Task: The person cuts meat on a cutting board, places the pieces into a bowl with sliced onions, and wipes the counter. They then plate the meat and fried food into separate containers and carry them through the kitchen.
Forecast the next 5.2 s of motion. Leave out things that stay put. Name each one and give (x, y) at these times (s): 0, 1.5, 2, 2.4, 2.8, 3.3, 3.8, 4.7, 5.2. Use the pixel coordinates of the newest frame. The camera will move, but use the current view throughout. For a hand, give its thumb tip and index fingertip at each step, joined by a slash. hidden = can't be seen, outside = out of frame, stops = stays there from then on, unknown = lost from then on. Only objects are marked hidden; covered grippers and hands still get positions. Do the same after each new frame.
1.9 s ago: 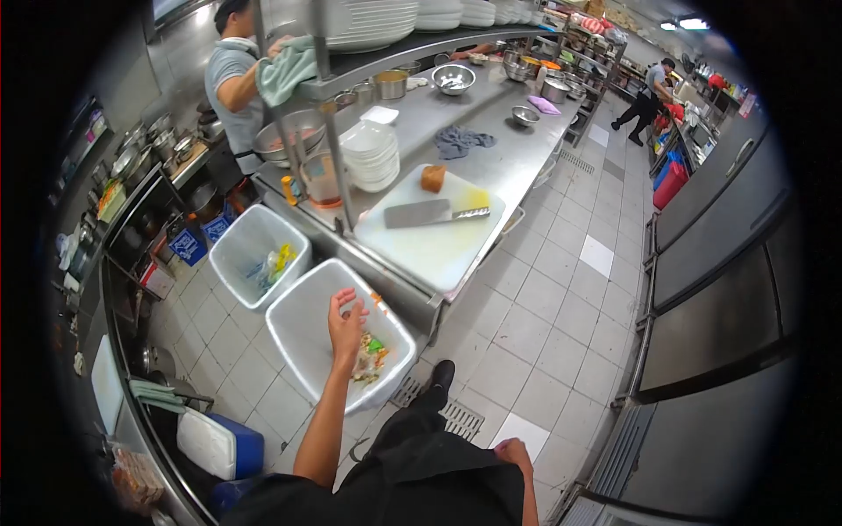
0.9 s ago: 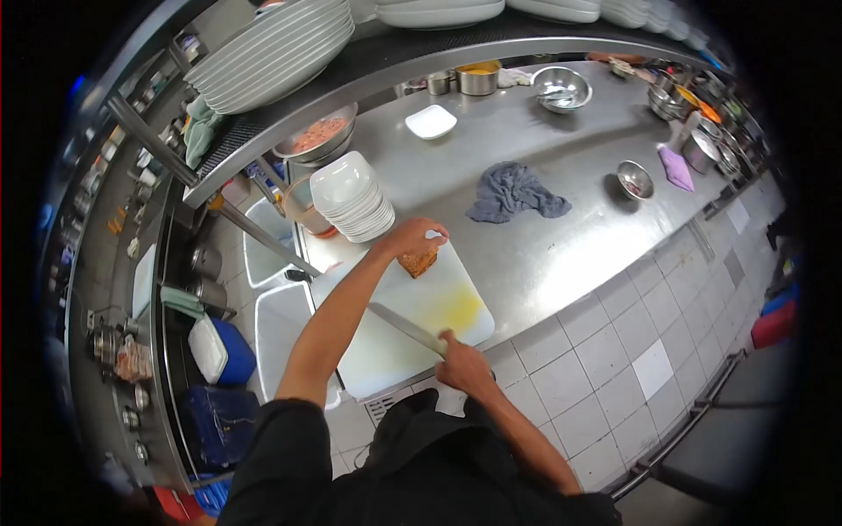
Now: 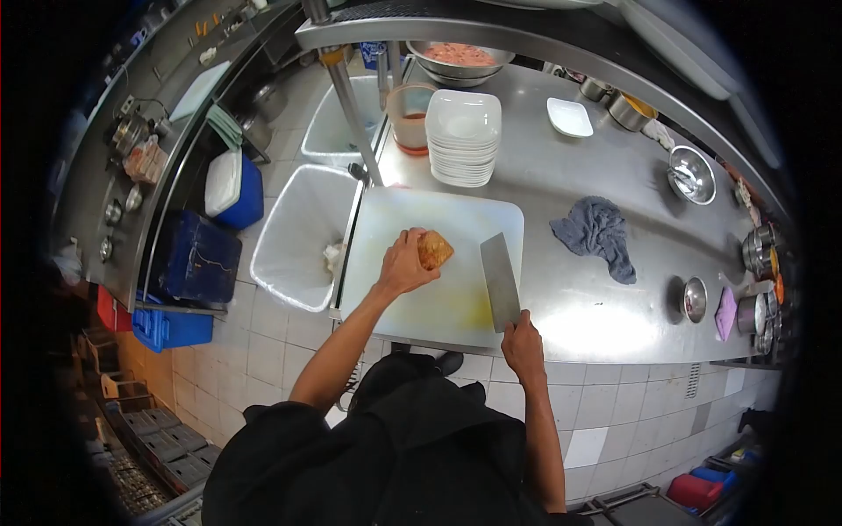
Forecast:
steel cleaver: (501, 289) (423, 284) (418, 259) (426, 277) (423, 263) (435, 285) (449, 312) (465, 298) (466, 300)
roast pork belly block: (433, 250) (438, 287) (437, 283) (436, 286) (433, 284) (432, 281) (425, 283) (402, 290) (397, 287)
left hand: (436, 267)/(417, 229) (398, 277)/(400, 257) (401, 277)/(399, 257) (406, 286)/(403, 265) (406, 282)/(403, 264) (409, 284)/(407, 264) (407, 291)/(399, 264) (393, 302)/(405, 289) (378, 289)/(372, 258)
right hand: (510, 325)/(519, 322) (423, 325)/(425, 303) (422, 298)/(422, 279) (428, 316)/(432, 294) (428, 303)/(430, 284) (439, 320)/(442, 309) (459, 349)/(468, 346) (453, 331)/(466, 326) (453, 332)/(468, 328)

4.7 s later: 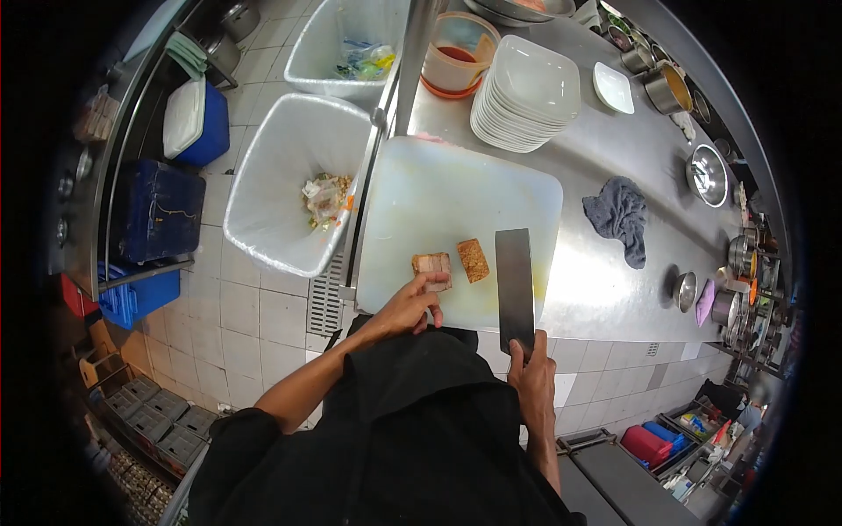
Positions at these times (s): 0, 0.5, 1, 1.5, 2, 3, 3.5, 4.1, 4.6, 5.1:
steel cleaver: (516, 295) (516, 297) (502, 285) (467, 269) (465, 281) (458, 269) (466, 289) (466, 286) (458, 264) (480, 314)
roast pork belly block: (432, 270) (434, 274) (455, 265) (455, 265) (459, 262) (466, 260) (467, 261) (469, 275) (471, 261) (465, 262)
left hand: (437, 300)/(445, 278) (425, 290)/(412, 247) (457, 291)/(452, 239) (437, 268)/(432, 248) (440, 266)/(438, 249) (446, 279)/(448, 270) (447, 281)/(448, 271) (531, 231)/(538, 216) (457, 278)/(455, 274) (447, 289)/(449, 284)
right hand: (515, 343)/(527, 337) (515, 344)/(527, 338) (509, 336)/(521, 325) (481, 325)/(490, 313) (487, 350)/(490, 331) (473, 325)/(478, 311) (481, 348)/(486, 330) (470, 314)/(475, 297) (471, 315)/(476, 299) (504, 381)/(510, 368)

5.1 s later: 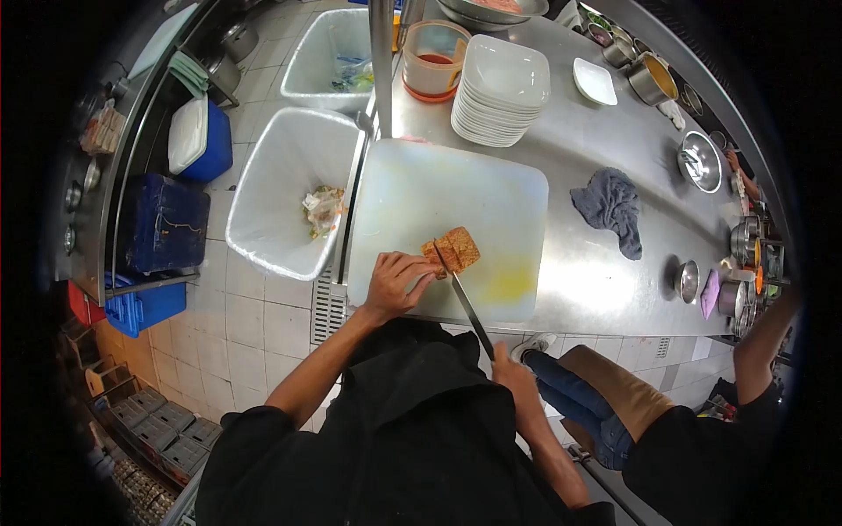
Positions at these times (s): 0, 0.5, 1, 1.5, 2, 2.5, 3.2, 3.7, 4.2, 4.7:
steel cleaver: (466, 302) (481, 246) (473, 251) (477, 263) (456, 228) (458, 238) (471, 264) (518, 321) (556, 317) (552, 283)
roast pork belly slice: hidden hidden hidden hidden hidden (475, 242) (475, 242) (475, 242) (494, 238) (502, 236)
left hand: (430, 276)/(432, 270) (450, 246)/(445, 234) (448, 244)/(444, 233) (448, 246)/(444, 232) (457, 260)/(456, 249) (455, 261)/(456, 252) (513, 232)/(516, 218) (463, 219)/(480, 201) (491, 255)/(512, 235) (503, 257)/(510, 221)
right hand: (494, 371)/(499, 356) (502, 296)/(510, 277) (501, 296)/(509, 271) (511, 318)/(511, 284) (484, 285)/(484, 263) (475, 299)/(480, 281) (479, 294)/(482, 269) (530, 364)/(540, 353) (549, 355)/(560, 346) (547, 318)/(556, 312)

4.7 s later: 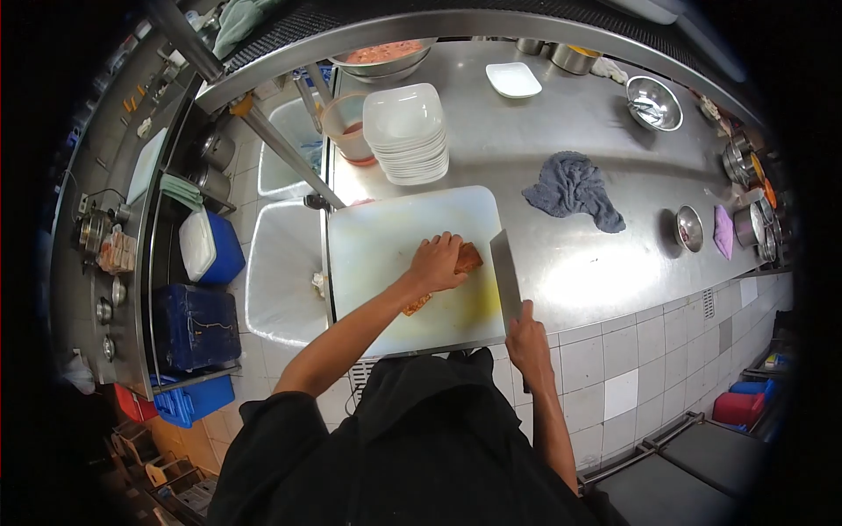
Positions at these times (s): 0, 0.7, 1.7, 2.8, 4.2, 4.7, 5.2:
steel cleaver: (508, 285) (467, 272) (463, 280) (480, 250) (469, 243) (486, 245) (508, 283)
left hand: (462, 277)/(457, 243) (451, 278)/(452, 254) (446, 274)/(443, 257) (461, 277)/(457, 247) (465, 273)/(459, 249) (459, 267)/(445, 238) (468, 273)/(437, 245)
right hand: (514, 321)/(522, 312) (485, 320)/(488, 303) (478, 321)/(485, 308) (490, 288)/(500, 279) (487, 286)/(492, 266) (499, 282)/(510, 272) (516, 314)/(526, 307)

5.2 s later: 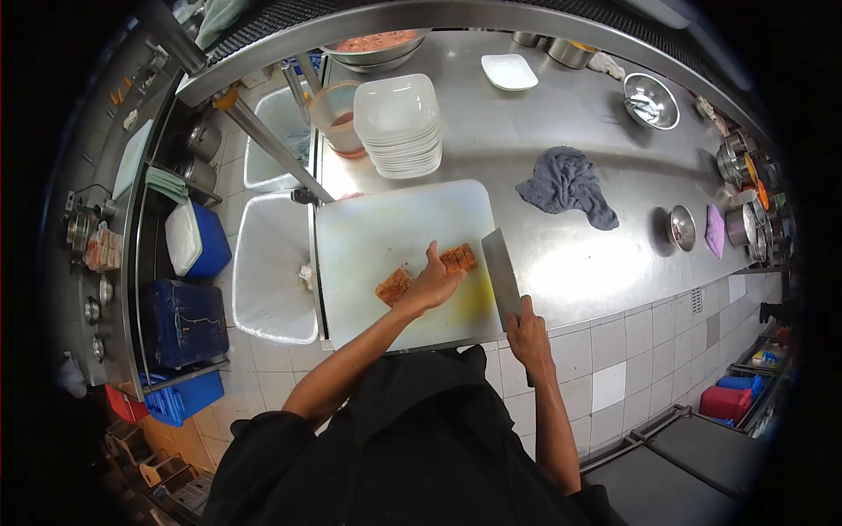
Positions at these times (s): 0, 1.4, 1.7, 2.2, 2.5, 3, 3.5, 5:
steel cleaver: (503, 283) (483, 280) (450, 271) (439, 271) (436, 257) (433, 239) (472, 266) (418, 242)
roast pork belly slice: hidden (425, 257) (416, 266) (406, 267) (401, 262) (399, 264) (420, 260) (390, 258)
left hand: (462, 272)/(430, 243) (430, 279)/(423, 242) (426, 280)/(420, 251) (425, 283)/(422, 248) (427, 280)/(423, 247) (425, 285)/(414, 248) (442, 283)/(437, 247) (421, 281)/(412, 254)
right hand: (510, 314)/(520, 307) (490, 318)/(500, 314) (465, 314)/(472, 303) (459, 317)/(462, 303) (452, 306)/(455, 289) (446, 277)/(455, 263) (479, 306)/(488, 300) (434, 277)/(442, 264)

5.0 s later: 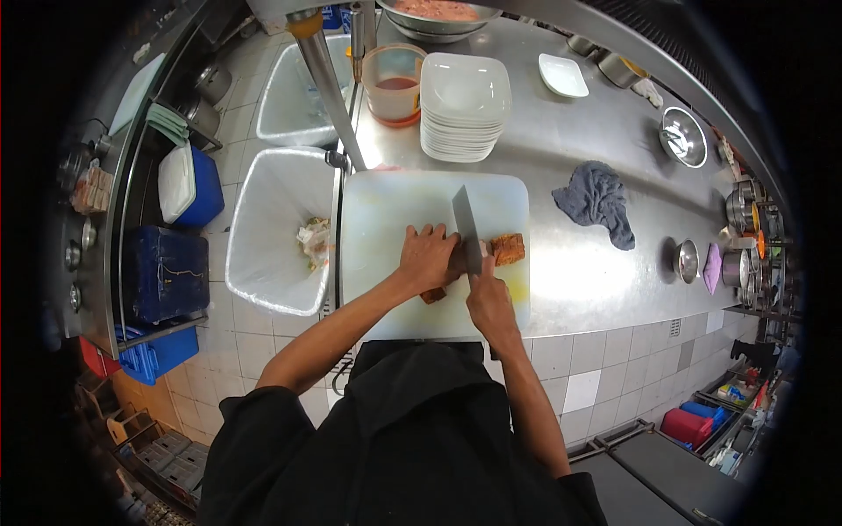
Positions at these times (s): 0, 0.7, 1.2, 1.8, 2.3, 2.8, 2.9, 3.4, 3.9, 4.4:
steel cleaver: (467, 235) (494, 262) (491, 252) (516, 258) (530, 280) (502, 282) (502, 282) (479, 285) (477, 286) (477, 278)
roast pork belly block: (432, 293) (432, 293) (432, 293) (432, 293) (432, 293) (422, 291) (416, 301) (416, 309) stops
roast pork belly slice: (463, 258) (485, 257) (491, 258) (500, 265) (495, 265) (489, 272) stops
roast pork belly slice: hidden hidden hidden hidden hidden (434, 284) (432, 285) (432, 287) (447, 267) (447, 268)
left hand: (458, 274)/(452, 244) (472, 269)/(471, 242) (472, 269)/(473, 243) (470, 277)/(469, 233) (470, 280)/(461, 233) (436, 304)/(433, 256) (426, 315)/(421, 263) (424, 307)/(442, 267) (449, 281)/(444, 253) (444, 283)/(438, 243)
right hand: (478, 274)/(488, 262) (500, 304)/(510, 296) (499, 298)/(508, 286) (521, 298)/(531, 290) (531, 317)/(540, 315) (507, 321)/(517, 310) (506, 321)/(516, 311) (490, 326)/(502, 315) (482, 325)/(492, 317) (484, 324)/(492, 315)

